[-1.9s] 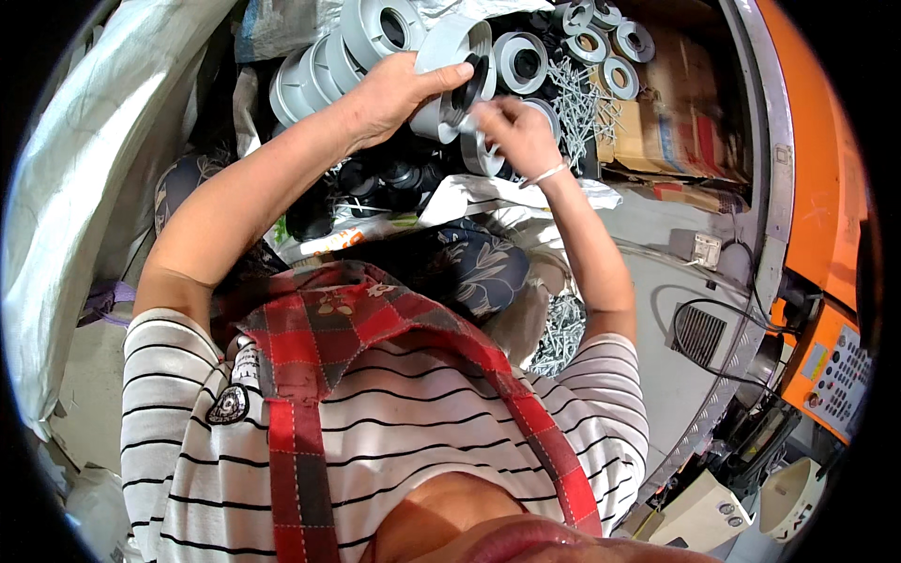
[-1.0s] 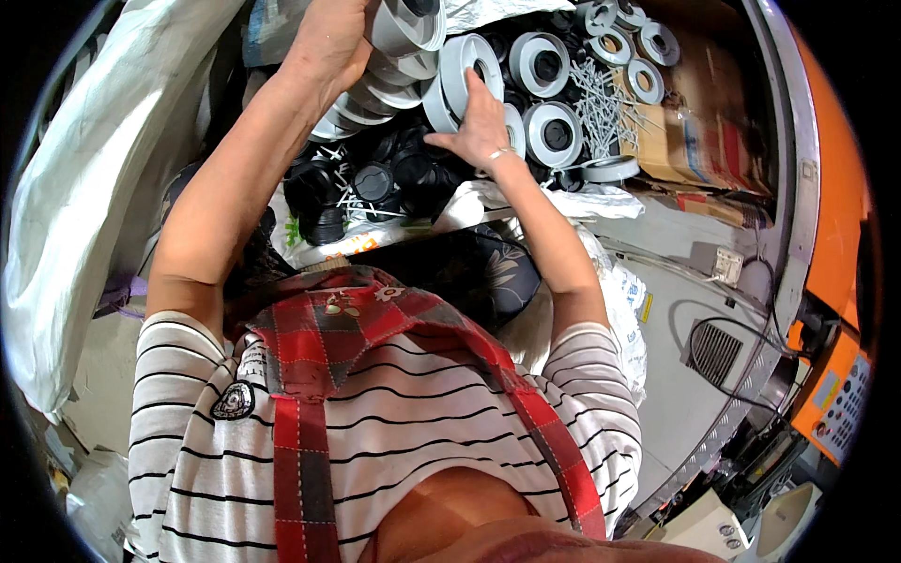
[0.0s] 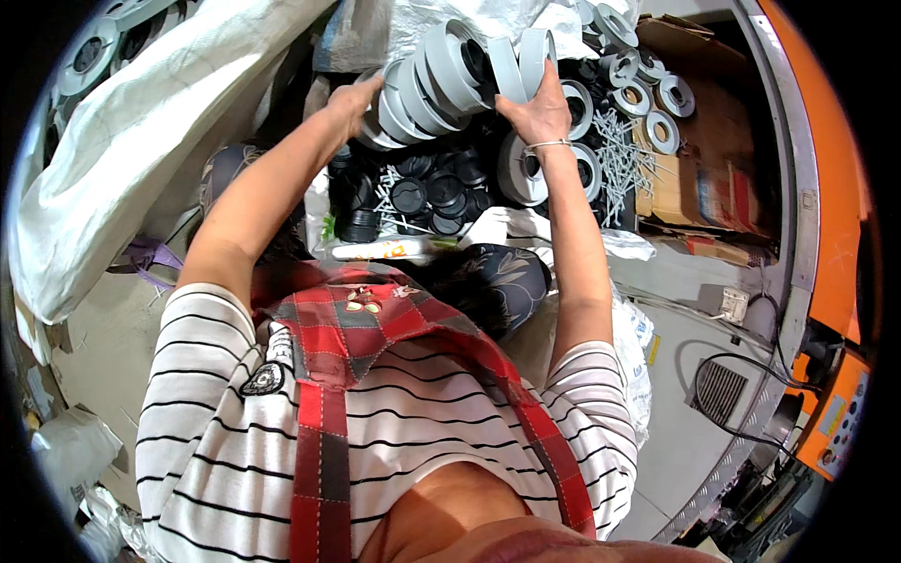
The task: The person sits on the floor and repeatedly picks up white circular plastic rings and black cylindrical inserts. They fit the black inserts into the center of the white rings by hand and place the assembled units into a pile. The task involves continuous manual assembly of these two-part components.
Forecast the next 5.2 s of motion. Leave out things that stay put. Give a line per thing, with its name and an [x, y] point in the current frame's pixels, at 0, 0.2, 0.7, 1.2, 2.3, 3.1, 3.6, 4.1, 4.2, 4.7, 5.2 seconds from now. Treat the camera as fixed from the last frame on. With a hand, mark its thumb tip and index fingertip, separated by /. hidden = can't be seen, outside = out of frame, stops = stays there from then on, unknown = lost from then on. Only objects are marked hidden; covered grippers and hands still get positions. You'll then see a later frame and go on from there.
stack of white plastic rings: [415, 96] [426, 96] [473, 30] hidden hidden hidden hidden hidden hidden hidden hidden
white ring with black insert: [462, 65] [476, 71] [621, 66] hidden hidden hidden hidden hidden hidden hidden hidden
pair of white plastic rings: [522, 66] [534, 71] [714, 159] hidden hidden hidden hidden hidden hidden hidden hidden
white plastic ring: [522, 169] [522, 169] [522, 169] [522, 169] [484, 150] [458, 60] [468, 82] stops
white ring with black insert: [583, 173] [583, 173] [583, 173] [583, 173] [577, 164] [551, 122] [568, 127] [565, 155] [564, 157] hidden hidden
white ring with black insert: hidden hidden hidden [534, 190] [534, 190] [534, 190] [534, 190] [396, 128] [396, 131] hidden hidden
left hand: [383, 76]/[383, 93] [397, 87]/[384, 101] [421, 56]/[413, 58] unknown
right hand: [503, 97]/[541, 61] [516, 100]/[554, 69] [611, 159]/[699, 152] unknown

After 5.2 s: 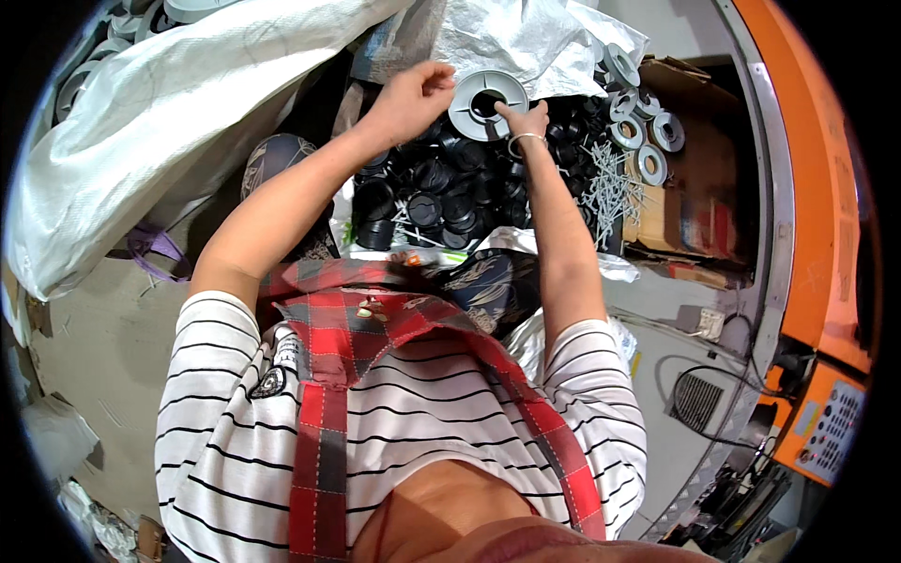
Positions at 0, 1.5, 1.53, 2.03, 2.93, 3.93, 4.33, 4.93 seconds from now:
white plastic ring: [489, 106] [475, 114] [476, 115] [474, 136] [470, 128] [471, 132] [471, 119] hidden
black cylindrical insert: hidden [501, 116] [501, 117] [492, 142] [499, 131] [497, 139] [490, 131] hidden
left hand: [453, 99]/[450, 77] [474, 94]/[486, 102] [476, 95]/[488, 103] [482, 106]/[489, 118] [485, 111]/[492, 116] [486, 122]/[492, 110] [491, 126]/[495, 113] unknown
right hand: [498, 104]/[542, 101] [490, 142]/[522, 93] [490, 144]/[520, 93] [510, 163]/[493, 120] [484, 140]/[510, 117] [477, 157]/[508, 124] [475, 157]/[513, 106] [501, 141]/[491, 161]

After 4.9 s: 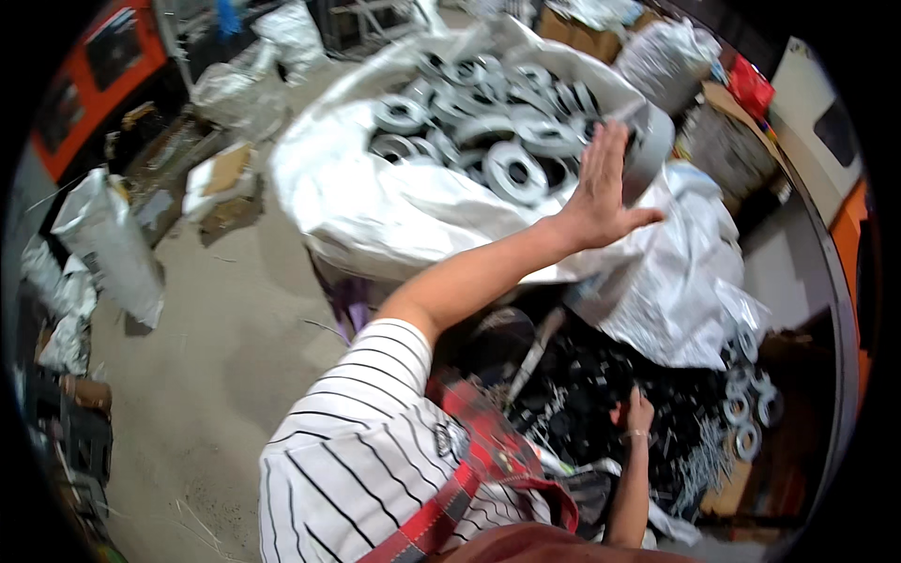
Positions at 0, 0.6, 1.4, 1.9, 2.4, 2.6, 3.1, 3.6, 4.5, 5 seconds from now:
left hand: [652, 211]/[617, 130] [536, 370]/[548, 355] [541, 382]/[548, 372] stops
right hand: [635, 386]/[622, 401] [606, 411]/[617, 405] [594, 409]/[602, 397] [587, 408]/[597, 394] [579, 404]/[590, 390] stops

